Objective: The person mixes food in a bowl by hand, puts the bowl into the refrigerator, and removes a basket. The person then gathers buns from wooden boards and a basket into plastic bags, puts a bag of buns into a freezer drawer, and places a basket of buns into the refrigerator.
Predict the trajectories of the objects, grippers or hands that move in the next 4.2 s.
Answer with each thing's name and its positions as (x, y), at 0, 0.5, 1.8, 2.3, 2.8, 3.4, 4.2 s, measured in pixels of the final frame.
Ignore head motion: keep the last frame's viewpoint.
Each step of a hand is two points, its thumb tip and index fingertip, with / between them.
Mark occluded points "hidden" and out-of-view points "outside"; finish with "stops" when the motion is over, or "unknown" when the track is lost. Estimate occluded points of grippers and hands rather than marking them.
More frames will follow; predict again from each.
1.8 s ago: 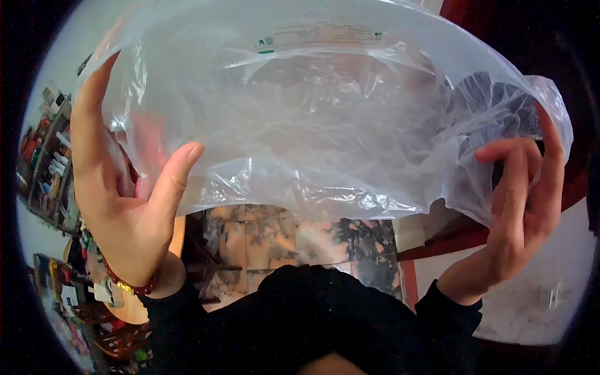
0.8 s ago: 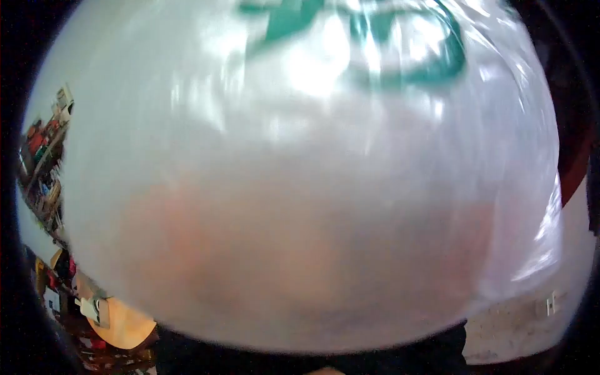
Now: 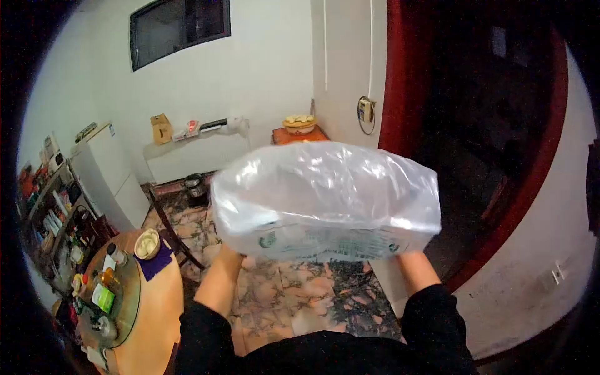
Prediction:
translucent plastic bag with green print: (325, 200) (332, 253) (267, 194) (259, 202) (233, 162) (255, 137) (277, 123)
left hand: (252, 203)/(249, 191) (276, 246)/(276, 241) (240, 201)/(233, 197) (232, 206)/(237, 202) (209, 158)/(211, 157) (238, 138)/(241, 138) (268, 122)/(274, 118)
right hand: (378, 190)/(379, 175) (358, 220)/(358, 212) (297, 193)/(293, 183) (284, 191)/(283, 185) (258, 165)/(257, 159) (272, 133)/(270, 135) (293, 124)/(295, 123)

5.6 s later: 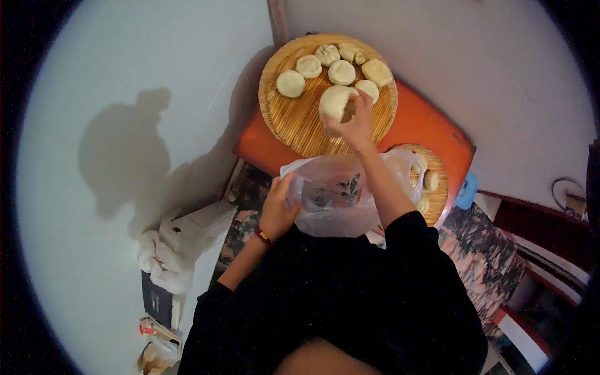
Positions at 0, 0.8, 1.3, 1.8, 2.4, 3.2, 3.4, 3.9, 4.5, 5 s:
translucent plastic bag with green print: (337, 195) (395, 207) (385, 201) (358, 189) (359, 187) (376, 190) (374, 188) (361, 183) (359, 178) (355, 178)
squarish steamed bun: (336, 103) (360, 206) (352, 197) (348, 180) (346, 177) (353, 182) (351, 179) (346, 176) stops
round steamed bun: (347, 110) hidden hidden (370, 184) (369, 183) hidden hidden hidden hidden hidden
round steamed bun: (340, 99) (340, 99) (340, 99) (340, 99) (363, 88) (352, 210) (356, 202) (353, 197) (349, 192) (350, 193)
round steamed bun: (367, 91) (367, 91) (367, 91) (367, 91) (375, 96) (365, 191) stops
left hand: (296, 202)/(294, 173) (358, 213)/(373, 177) (347, 201)/(357, 162) (332, 193)/(334, 157) (329, 190)/(330, 154) (337, 196)/(342, 162) (335, 195)/(337, 159) (333, 191)/(331, 155) (329, 185)/(327, 151) (330, 182)/(329, 149)
right hand: (329, 118)/(349, 93) (360, 220)/(371, 194) (357, 200)/(361, 184) (344, 114)/(359, 89) (357, 102)/(369, 87) (358, 218)/(358, 194) (352, 217)/(354, 192) (346, 81)/(363, 51) (346, 85)/(350, 60) (346, 82)/(361, 62)

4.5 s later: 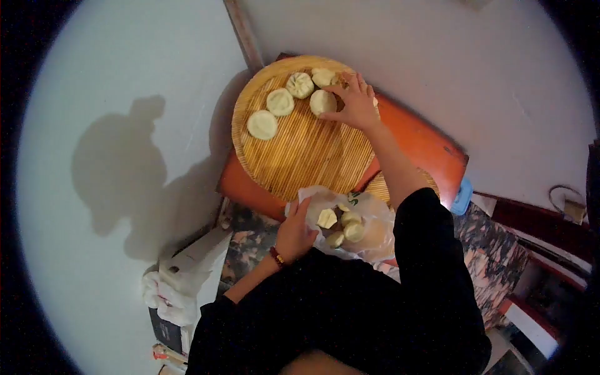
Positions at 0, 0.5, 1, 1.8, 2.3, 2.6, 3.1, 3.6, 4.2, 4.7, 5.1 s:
translucent plastic bag with green print: (345, 223) (340, 223) (347, 227) (357, 233) (350, 234) (341, 233) (333, 226) (331, 224) (332, 229) (333, 227) (334, 233)
round steamed bun: (322, 103) (329, 101) (338, 118) (336, 232) (311, 230) (310, 235) hidden hidden hidden hidden hidden
squarish steamed bun: hidden (362, 99) (356, 106) (330, 220) (318, 219) (316, 223) (311, 219) (313, 219) (309, 225) (309, 225) hidden
pleated steamed bun: (300, 84) (300, 84) (300, 84) (300, 84) (300, 84) (300, 84) (300, 84) (300, 85) (306, 81) (326, 56) (356, 172)
twisted steamed roll: (324, 78) (324, 78) (324, 78) (324, 78) (324, 78) (324, 78) hidden hidden (320, 75) (335, 74) (355, 201)
left hand: (314, 232)/(309, 198) (315, 229)/(310, 196) (316, 231)/(308, 200) (311, 245)/(313, 211) (304, 243)/(303, 211) (304, 240)/(299, 206) (301, 237)/(292, 204) (300, 233)/(291, 201) (297, 232)/(288, 201) (296, 233)/(289, 201) (293, 228)/(292, 198)
right hand: (325, 118)/(326, 87) (324, 114)/(340, 88) (348, 132)/(346, 108) (339, 247)/(344, 225) (321, 235)/(327, 218) (321, 175)/(319, 157) (300, 97)/(301, 69) (302, 97)/(304, 72) (312, 90)/(312, 70) (329, 62)/(326, 56) (369, 170)/(345, 168)

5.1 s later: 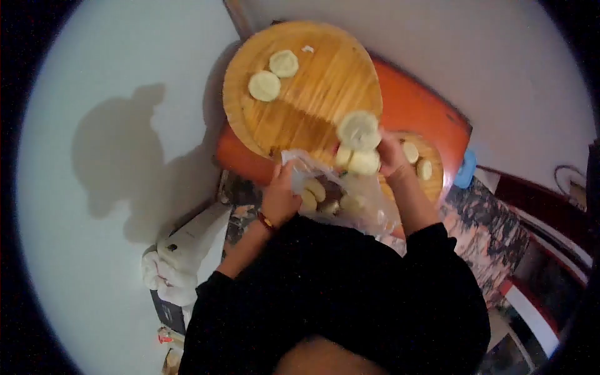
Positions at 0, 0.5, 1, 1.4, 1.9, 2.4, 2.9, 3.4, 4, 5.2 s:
translucent plastic bag with green print: (337, 197) (339, 195) (336, 193) (337, 191) (336, 183) (336, 183) (337, 182) (336, 182) (334, 178) (334, 187)
pleated steamed bun: (359, 130) (334, 189) (326, 184) (323, 181) (322, 178) (322, 177) (323, 177) (323, 178) hidden hidden
twisted steamed roll: (359, 160) (348, 205) hidden hidden hidden hidden hidden hidden hidden hidden
round steamed bun: (264, 85) (264, 85) (264, 85) (264, 85) (264, 85) (264, 85) (264, 85) (264, 85) (264, 85) (333, 106)
round steamed bun: (283, 64) (283, 64) (283, 64) (283, 64) (283, 64) (283, 64) (283, 64) (283, 64) (283, 64) (310, 116)
right hand: (373, 126)/(348, 126) (338, 190)/(339, 200) (344, 187)/(347, 184) (314, 57)/(313, 48) (310, 50)/(312, 46) (308, 50)/(310, 41) (306, 49)/(304, 43) (300, 47)/(303, 46) (399, 250)/(383, 292) (338, 119)/(315, 101)

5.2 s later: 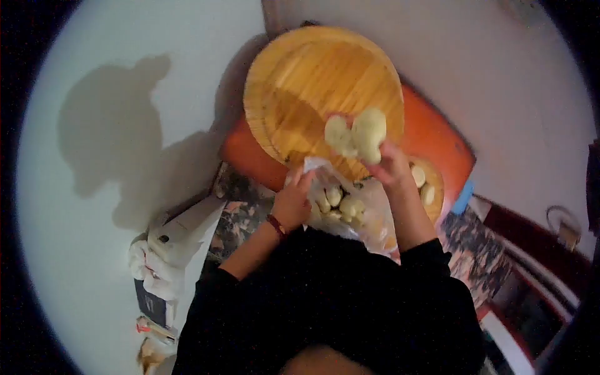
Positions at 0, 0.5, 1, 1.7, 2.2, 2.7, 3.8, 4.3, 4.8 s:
translucent plastic bag with green print: (345, 206) (356, 223) (349, 232) (375, 234) (371, 230) (375, 225) (371, 225) (368, 227) (353, 221)
small round bamboo board: (409, 192) (409, 192) (409, 192) (409, 192) (409, 192) (409, 192) (409, 192) (399, 193) (447, 184)
round steamed bun: (368, 131) (345, 219) hidden hidden hidden hidden hidden hidden hidden
round steamed bun: (340, 135) (357, 205) hidden hidden hidden hidden hidden hidden hidden
pleated steamed bun: (404, 200) (404, 200) (404, 200) (408, 201) (373, 237) hidden hidden hidden hidden
pleated steamed bun: hidden (415, 216) (415, 216) (417, 212) (390, 234) hidden hidden hidden hidden
left hand: (304, 200)/(310, 171) (307, 227)/(318, 196) (310, 239)/(317, 207) (339, 247)/(348, 218) (339, 240)/(351, 209) (341, 237)/(351, 205) (338, 232)/(351, 201) (330, 234)/(341, 204) (314, 230)/(317, 200)
right hand: (374, 148)/(348, 120) (341, 228)/(361, 209) (389, 249)/(389, 243) (405, 208)/(420, 206) (378, 253)/(394, 232) (428, 190)/(441, 187) (405, 231)/(413, 226) (416, 236)/(415, 231) (452, 226)/(461, 218)

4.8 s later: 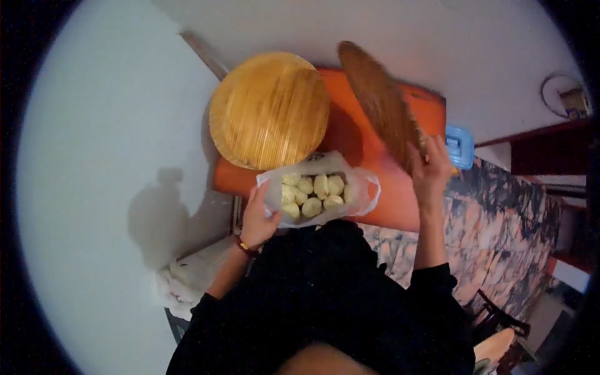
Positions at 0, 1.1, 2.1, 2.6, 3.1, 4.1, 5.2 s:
translucent plastic bag with green print: (314, 192) (325, 212) outside outside outside (492, 360) (491, 358)
small round bamboo board: (382, 108) (288, 127) hidden hidden hidden hidden hidden
left hand: (277, 212)/(267, 181) (280, 207)/(288, 180) (430, 354)/(449, 347) (498, 356)/(504, 354) (526, 358)/(531, 357) (505, 351)/(503, 352) (504, 350)/(502, 351)
right hand: (419, 148)/(420, 133) (378, 239)/(374, 234) outside outside outside (452, 370)/outside (453, 370)/(451, 374)

